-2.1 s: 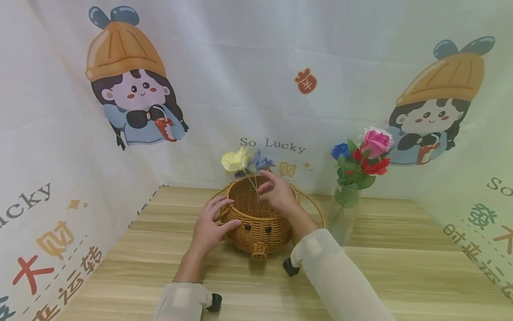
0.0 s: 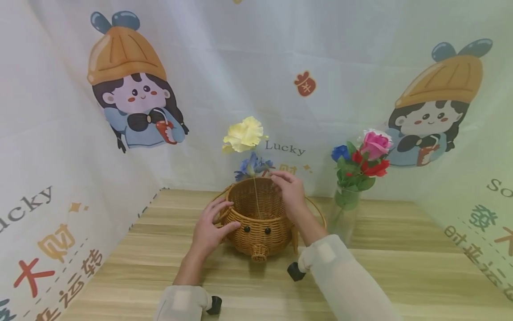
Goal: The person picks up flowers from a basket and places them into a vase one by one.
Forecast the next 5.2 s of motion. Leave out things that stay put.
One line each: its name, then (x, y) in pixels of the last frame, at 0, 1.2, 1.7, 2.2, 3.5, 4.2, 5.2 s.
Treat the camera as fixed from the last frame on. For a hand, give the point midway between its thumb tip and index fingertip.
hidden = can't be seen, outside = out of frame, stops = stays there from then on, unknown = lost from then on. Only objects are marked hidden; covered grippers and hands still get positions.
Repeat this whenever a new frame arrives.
yellow artificial flower: (244, 136) (289, 104) (313, 109) (334, 101) (370, 116) (366, 129) (368, 148)
right hand: (264, 174) (289, 157) (307, 159) (324, 152) (338, 159) (340, 165) (335, 174)

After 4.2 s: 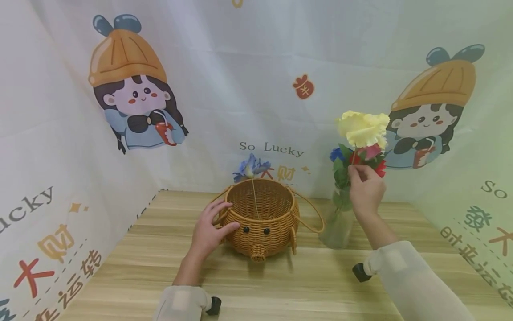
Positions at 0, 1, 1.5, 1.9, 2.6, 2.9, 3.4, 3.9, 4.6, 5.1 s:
yellow artificial flower: (363, 131) (365, 150) (371, 156) (363, 159) (352, 162) (339, 170) stops
right hand: (338, 166) (333, 176) (337, 179) (334, 181) (331, 187) (331, 189) (322, 199) (301, 200) (278, 193) (262, 182)

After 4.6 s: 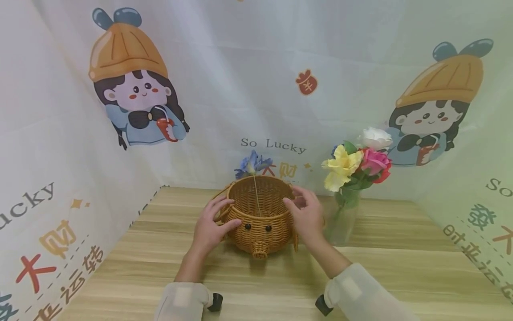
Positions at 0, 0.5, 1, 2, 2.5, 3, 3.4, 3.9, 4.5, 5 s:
blue artificial iris: (253, 165) (253, 165) (253, 165) (253, 165) (251, 166) (249, 161) (251, 156) (254, 152) (255, 148) (267, 140)
right hand: (280, 190) (264, 179) (259, 171) (250, 184) (252, 183) (251, 182) (251, 184) (253, 183) (254, 182) (258, 176)

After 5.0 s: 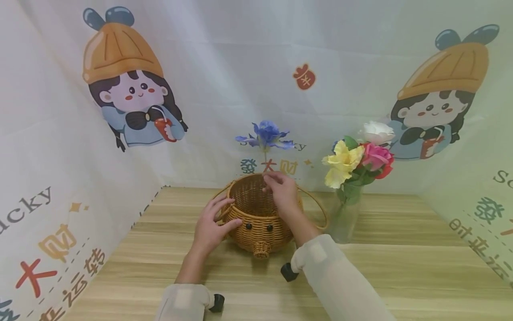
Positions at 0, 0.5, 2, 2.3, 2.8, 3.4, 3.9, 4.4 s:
blue artificial iris: (265, 137) (266, 134) (350, 111) (374, 114) (403, 108) (414, 94) (405, 106) (388, 123)
right hand: (258, 174) (259, 171) (309, 152) (322, 151) (350, 151) (366, 136) (359, 143) (350, 154)

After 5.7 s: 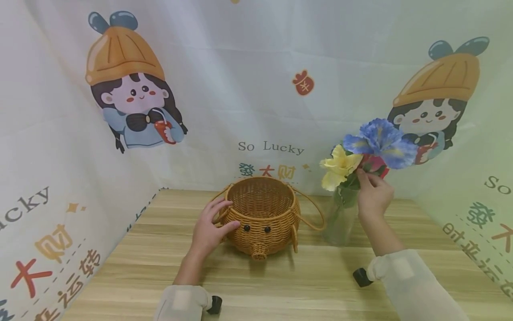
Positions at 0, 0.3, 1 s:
blue artificial iris: (379, 146) (377, 149) (367, 156)
right hand: (344, 170) (344, 174) (339, 179)

